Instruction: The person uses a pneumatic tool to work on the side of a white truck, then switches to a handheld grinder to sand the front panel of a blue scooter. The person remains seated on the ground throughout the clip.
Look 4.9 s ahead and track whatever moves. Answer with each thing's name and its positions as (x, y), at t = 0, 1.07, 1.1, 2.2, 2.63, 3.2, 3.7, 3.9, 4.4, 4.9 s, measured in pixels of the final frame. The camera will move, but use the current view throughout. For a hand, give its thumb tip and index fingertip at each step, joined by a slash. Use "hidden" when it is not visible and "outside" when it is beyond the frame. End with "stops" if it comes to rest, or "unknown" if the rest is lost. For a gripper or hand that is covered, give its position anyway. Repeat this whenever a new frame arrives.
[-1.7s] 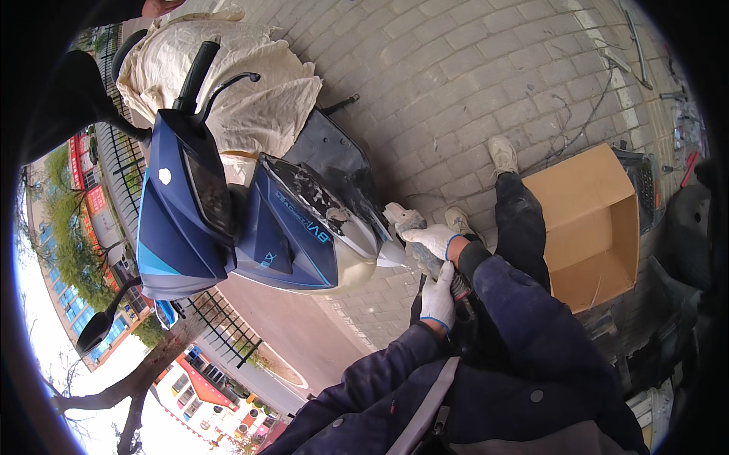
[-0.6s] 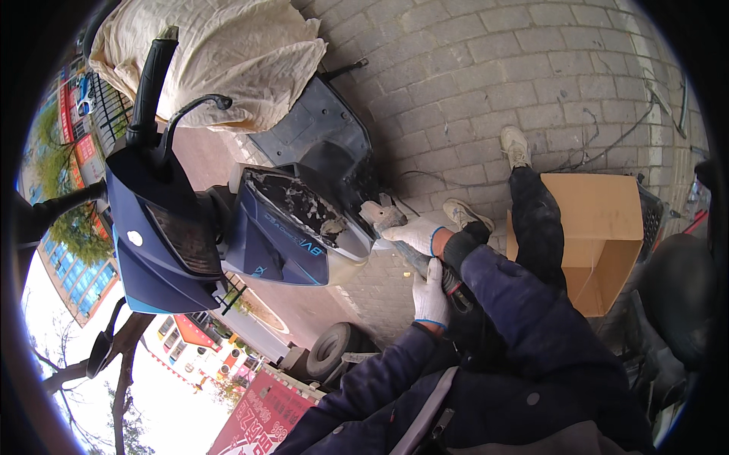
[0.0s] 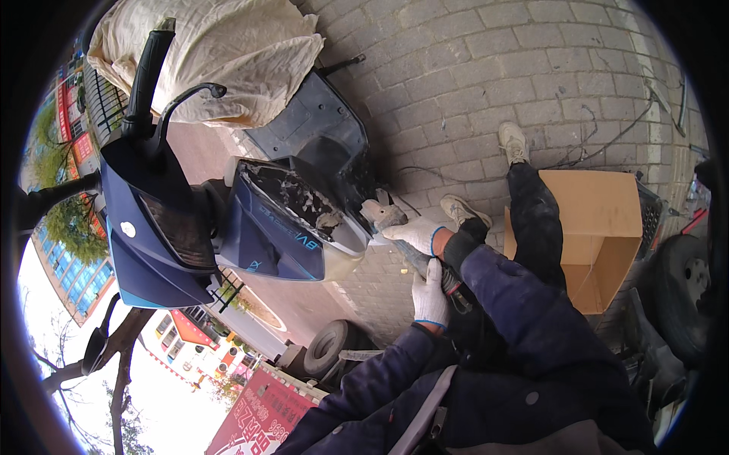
grey handheld angle grinder: (406, 240) (411, 242) (412, 241) (414, 246) (412, 249) (411, 247) (415, 250) (423, 249) (438, 257) (431, 249)
left hand: (430, 258)/(436, 257) (433, 257)/(443, 256) (433, 256)/(443, 255) (432, 267)/(443, 264) (430, 272)/(436, 269) (431, 269)/(432, 268) (435, 271)/(431, 270) (437, 269)/(441, 270) (440, 290)/(447, 289) (441, 293)/(420, 277)
right hand: (383, 234)/(394, 238) (387, 231)/(399, 237) (387, 230)/(399, 237) (390, 237)/(404, 240) (393, 237)/(397, 244) (393, 232)/(393, 242) (398, 233)/(394, 241) (410, 228)/(404, 235) (431, 251)/(427, 257) (415, 255)/(427, 247)

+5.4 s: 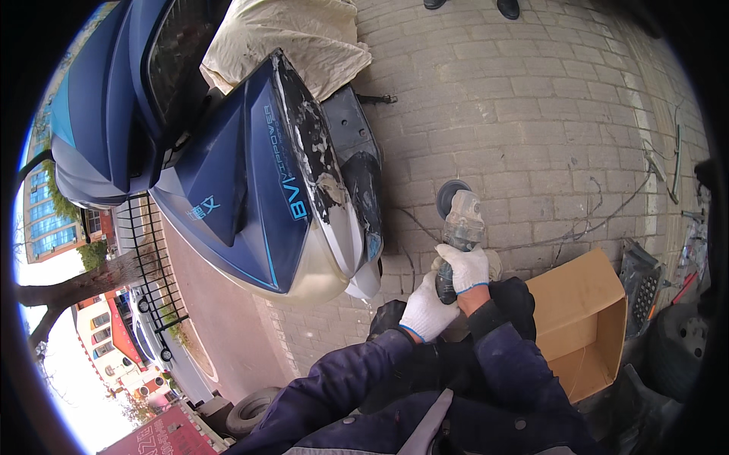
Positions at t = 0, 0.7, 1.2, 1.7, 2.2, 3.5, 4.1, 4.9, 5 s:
grey handheld angle grinder: (458, 241) (458, 244) (411, 246) (410, 248) (408, 246) (430, 241) (439, 266) (378, 273) (373, 278)
left hand: (462, 300)/(438, 275) (471, 299)/(453, 268) (439, 297)/(419, 276) (437, 302)/(421, 280) (435, 301)/(420, 278) (447, 291)/(427, 271) (358, 264)/(351, 240) (385, 308)/(370, 285) (383, 311)/(364, 287)
right hand: (440, 246)/(444, 247) (434, 261)/(453, 244) (388, 268)/(412, 245) (388, 268)/(418, 246) (386, 266)/(418, 245) (409, 251)/(431, 235) (432, 255)/(429, 257) (366, 292)/(366, 278) (363, 299)/(362, 284)

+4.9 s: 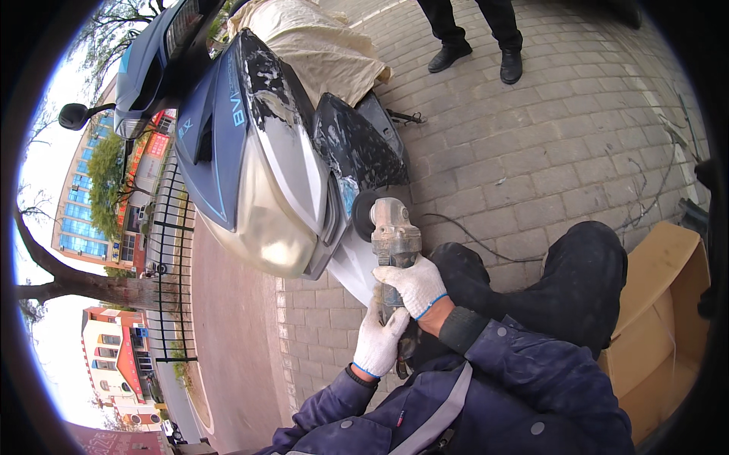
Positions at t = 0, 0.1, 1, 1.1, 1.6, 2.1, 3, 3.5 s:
grey handheld angle grinder: (395, 255) (388, 261) (378, 279) (376, 278) (371, 286) (365, 292) (370, 294) (389, 272)
left hand: (404, 310)/(385, 284) (400, 315)/(377, 287) (377, 335)/(360, 301) (376, 334)/(358, 300) (374, 334)/(360, 306) (368, 339)/(356, 314) (372, 340)/(360, 319) (400, 324)/(359, 292)
right hand: (375, 270)/(377, 259) (369, 278)/(372, 265) (359, 299)/(356, 292) (358, 299)/(354, 292) (356, 302)/(353, 298) (351, 307)/(347, 304) (357, 308)/(351, 307) (387, 284)/(371, 282)

